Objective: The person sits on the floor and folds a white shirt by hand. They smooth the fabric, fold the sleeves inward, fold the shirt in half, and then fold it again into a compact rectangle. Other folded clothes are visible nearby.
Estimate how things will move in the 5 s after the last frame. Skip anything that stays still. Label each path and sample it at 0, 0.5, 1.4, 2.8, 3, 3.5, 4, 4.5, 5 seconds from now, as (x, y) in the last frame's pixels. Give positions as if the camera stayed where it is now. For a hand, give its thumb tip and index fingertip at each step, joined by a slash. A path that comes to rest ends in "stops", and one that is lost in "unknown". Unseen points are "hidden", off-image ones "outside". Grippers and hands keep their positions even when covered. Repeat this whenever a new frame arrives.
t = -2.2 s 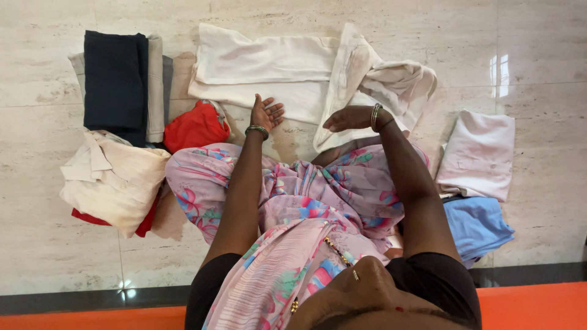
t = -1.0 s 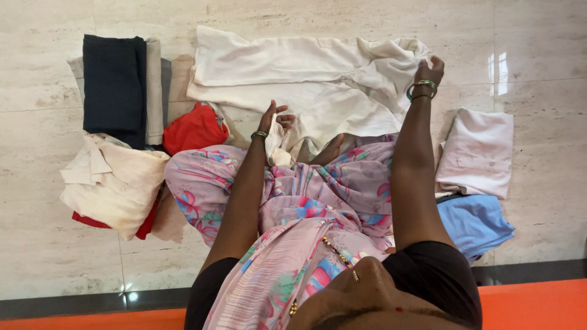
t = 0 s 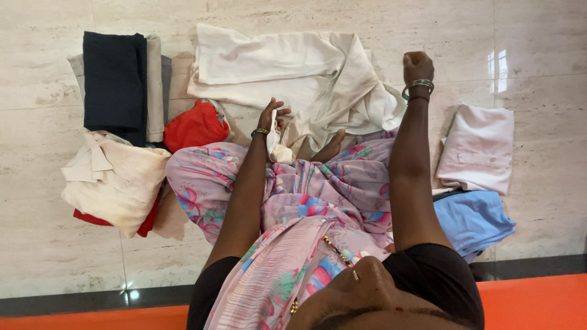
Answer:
left hand: (274, 94)/(285, 101) (275, 95)/(286, 102) (264, 93)/(290, 100) (262, 93)/(273, 98) (252, 93)/(263, 97) (242, 92)/(253, 92) (251, 95)/(260, 96) (260, 111)/(271, 111) (296, 127)/(310, 129)
right hand: (402, 54)/(403, 56) (368, 69)/(371, 66) (384, 68)/(382, 69) (418, 60)/(434, 56) (438, 64)/(451, 61) (464, 59)/(464, 65) (426, 69)/(436, 66) (426, 52)/(423, 51) (423, 62)/(426, 58)

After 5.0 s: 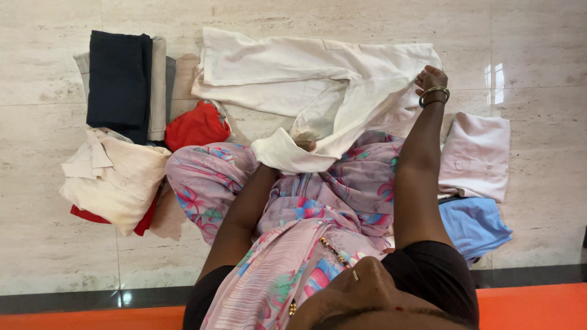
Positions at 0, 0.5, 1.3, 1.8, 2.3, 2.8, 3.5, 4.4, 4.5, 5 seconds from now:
left hand: (296, 129)/(310, 132) (251, 84)/(266, 83) (240, 131)/(244, 128) (209, 66)/(217, 69) (285, 116)/(286, 115) (301, 145)/(298, 140) (280, 73)/(285, 67) (283, 60)/(273, 66) (286, 61)/(277, 67) (271, 67)/(269, 61)
right hand: (422, 69)/(424, 64) (405, 66)/(409, 61) (374, 79)/(379, 65) (373, 81)/(387, 56) (401, 67)/(413, 52) (425, 63)/(434, 58) (417, 92)/(414, 102) (437, 71)/(442, 61) (420, 76)/(422, 62) (398, 88)/(402, 86)

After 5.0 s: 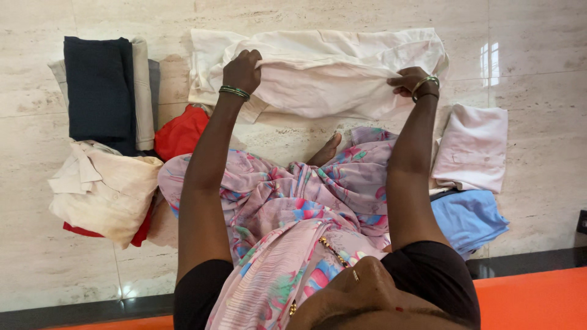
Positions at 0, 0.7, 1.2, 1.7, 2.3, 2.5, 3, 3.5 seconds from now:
left hand: (260, 66)/(257, 60) (225, 63)/(221, 52) (227, 135)/(221, 118) (207, 54)/(199, 24) (217, 70)/(209, 59) (238, 83)/(240, 70) (228, 58)/(229, 27) (246, 130)/(265, 119)
right hand: (389, 82)/(393, 80) (424, 67)/(425, 64) (435, 74)/(428, 70) (429, 67)/(430, 69) (431, 70)/(431, 63) (433, 72)/(428, 69) (435, 73)/(432, 71) (423, 80)/(437, 64)

